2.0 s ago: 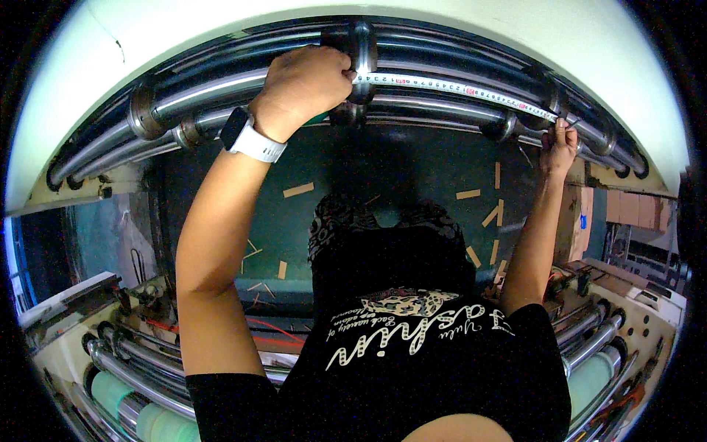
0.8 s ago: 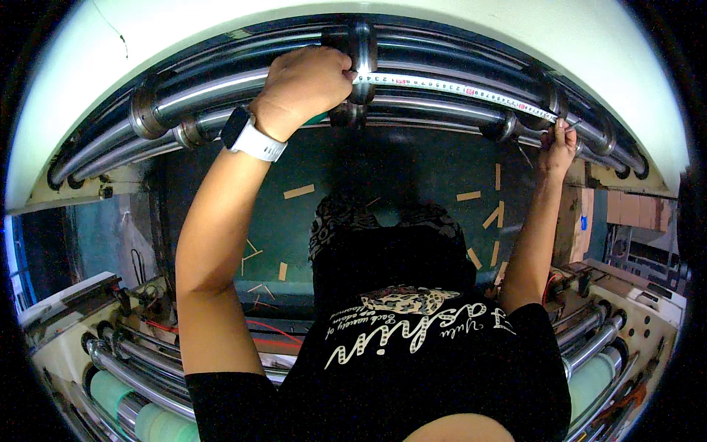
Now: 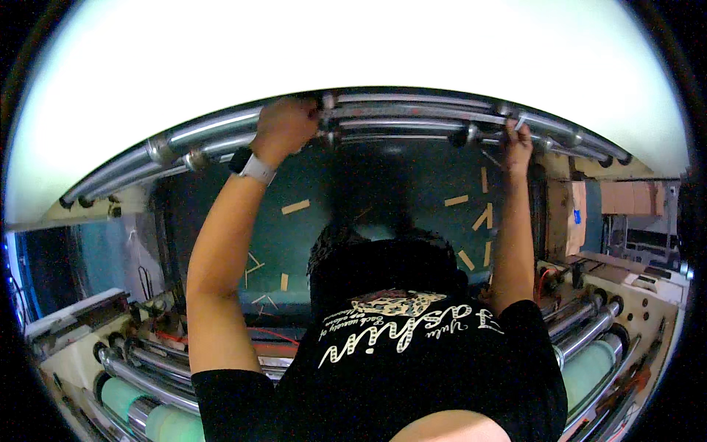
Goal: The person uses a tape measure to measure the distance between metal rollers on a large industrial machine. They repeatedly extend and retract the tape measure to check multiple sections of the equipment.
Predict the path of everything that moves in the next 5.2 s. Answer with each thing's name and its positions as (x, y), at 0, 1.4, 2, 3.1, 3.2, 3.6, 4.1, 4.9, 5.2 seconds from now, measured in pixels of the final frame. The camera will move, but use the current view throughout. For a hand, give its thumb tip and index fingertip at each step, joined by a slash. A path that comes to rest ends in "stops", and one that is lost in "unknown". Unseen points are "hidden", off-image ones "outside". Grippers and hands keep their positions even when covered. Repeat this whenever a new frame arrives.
green tape measure with white blade: (407, 112) (352, 238) (343, 220) (328, 211) (328, 211) (360, 221) (371, 207) (366, 240) (355, 241)
metal hex key: (519, 124) hidden hidden hidden (509, 168) (496, 164) (506, 164) hidden hidden
left hand: (316, 114)/(313, 108) (324, 266)/(320, 269) (310, 256)/(305, 260) (292, 230)/(288, 227) (289, 231)/(288, 229) (321, 235)/(321, 233) (330, 191)/(329, 189) (352, 215)/(344, 211) (343, 216)/(337, 212)
right hand: (510, 120)/(509, 124) (516, 115)/(516, 103) (501, 132)/(491, 129) (496, 159)/(487, 161) (502, 166)/(497, 168) (495, 169)/(494, 172) (505, 169)/(503, 171) (339, 357)/(334, 356) (310, 366)/(307, 366)

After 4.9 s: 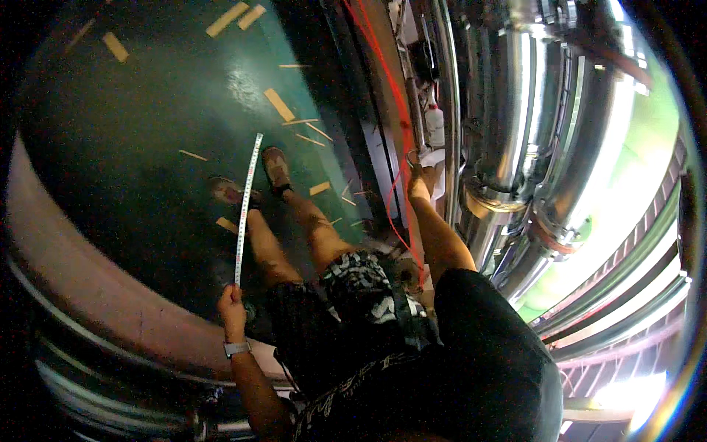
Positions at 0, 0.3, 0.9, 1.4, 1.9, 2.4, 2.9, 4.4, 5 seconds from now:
green tape measure with white blade: (243, 221) (248, 209) (268, 202) (232, 207) (313, 153) (242, 132) (312, 118) (292, 146) (413, 260)
metal hex key: hidden hidden (363, 214) (395, 252) (436, 281) (450, 254) (452, 257) (450, 272) (431, 287)
left hand: (236, 285)/(237, 290) (238, 270)/(239, 276) (239, 270)/(237, 274) (174, 265)/(167, 274) (242, 164)/(226, 173) (151, 128)/(132, 142) (236, 87)/(208, 95) (226, 129)/(205, 133) (413, 268)/(406, 265)
right hand: (417, 168)/(416, 170) (428, 183)/(428, 183) (364, 219)/(364, 217) (395, 257)/(391, 256) (444, 280)/(439, 276) (454, 263)/(454, 259) (456, 263)/(454, 257) (449, 271)/(445, 273) (444, 288)/(427, 285)

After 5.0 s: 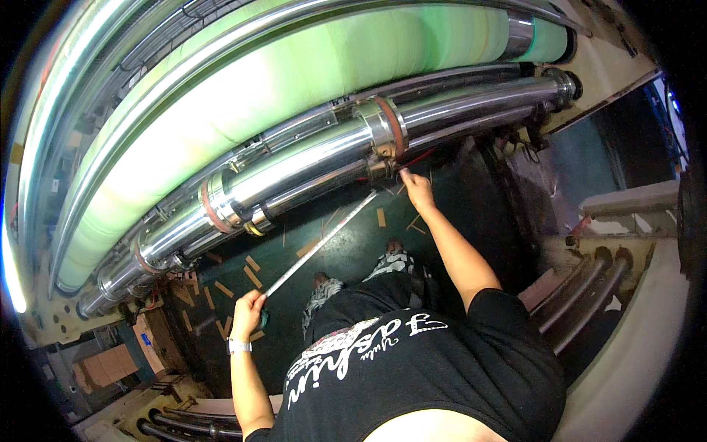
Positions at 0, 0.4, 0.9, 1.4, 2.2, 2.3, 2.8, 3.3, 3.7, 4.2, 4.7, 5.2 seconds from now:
green tape measure with white blade: (313, 252) (327, 212) (331, 202) (328, 200) (306, 200) stops
metal hex key: (402, 183) (377, 191) (387, 192) (391, 186) (397, 183) (397, 183) (399, 182) (404, 180) stops
left hand: (264, 297)/(258, 304) (271, 250)/(265, 256) (275, 233)/(269, 238) (278, 231)/(272, 234) (247, 232)/(249, 229) (246, 231)/(248, 228) (248, 229)/(249, 224) stops
right hand: (402, 170)/(406, 182) (386, 164)/(381, 179) (402, 171)/(394, 176) (405, 165)/(395, 171) (415, 159)/(401, 165) (416, 159)/(402, 165) (417, 159)/(403, 164) stops

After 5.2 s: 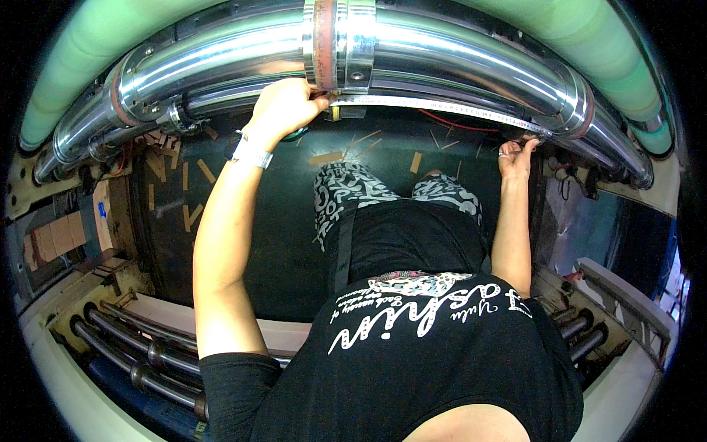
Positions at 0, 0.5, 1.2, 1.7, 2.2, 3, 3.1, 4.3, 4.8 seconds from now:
metal hex key: (510, 154) (539, 167) (540, 153) (535, 147) (532, 148) (530, 148) (529, 148) (519, 172) (523, 174)
right hand: (538, 140)/(523, 137) (550, 147)/(540, 149) (543, 136)/(544, 140) (541, 128)/(543, 130) (540, 133)/(538, 136) (545, 132)/(536, 133) (546, 133)/(534, 133) (534, 159)/(520, 158) (534, 161)/(526, 162)

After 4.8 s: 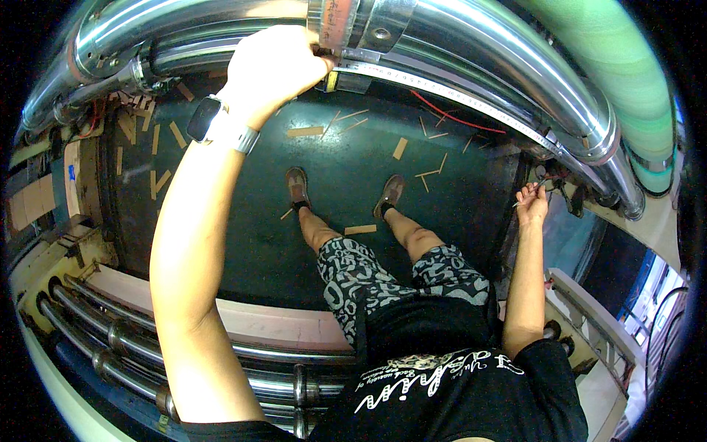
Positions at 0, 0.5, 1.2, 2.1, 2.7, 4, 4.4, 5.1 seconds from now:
green tape measure with white blade: (444, 91) (446, 94) (344, 226) hidden hidden hidden hidden hidden
metal hex key: (529, 194) (520, 196) (553, 175) (551, 163) (529, 161) (538, 178) (543, 177) (553, 175)
left hand: (329, 60)/(313, 53) (324, 63)/(297, 57) (313, 222)/(275, 215) unknown
right hand: (544, 183)/(534, 183) (536, 180)/(534, 180) (555, 183)/(554, 180) (555, 165)/(570, 152) (532, 166)/(524, 174) (540, 187)/(522, 185) (550, 180)/(537, 178) (566, 175)/(542, 167)

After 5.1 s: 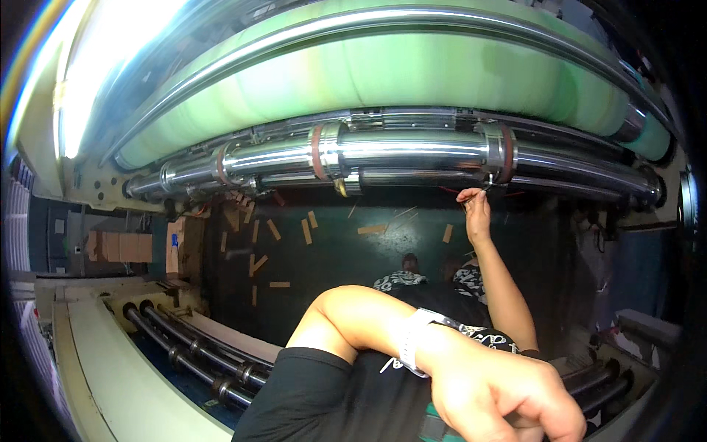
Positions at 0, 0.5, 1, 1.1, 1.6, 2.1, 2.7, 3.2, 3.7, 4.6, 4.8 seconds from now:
green tape measure with white blade: (440, 427) (507, 417) (514, 337) (513, 327) (457, 218) hidden hidden hidden hidden hidden hidden
metal hex key: (475, 196) (481, 195) (470, 197) (468, 197) (477, 197) (512, 184) (492, 114) (501, 115) (503, 117) (526, 161) (524, 142)
steel roller collar with red band: (498, 154) (498, 154) (498, 154) (498, 154) (498, 154) (500, 153) (505, 156) (511, 159) (513, 158) (515, 154) (517, 153)
right hand: (483, 191)/(466, 194) (484, 194)/(471, 205) (479, 190)/(461, 195) (476, 190)/(460, 196) (484, 191)/(478, 208) (525, 184)/(531, 190) (501, 127)/(503, 123) (509, 127)/(513, 126) (512, 129)/(515, 129) (535, 164)/(541, 166) (525, 153)/(531, 142)

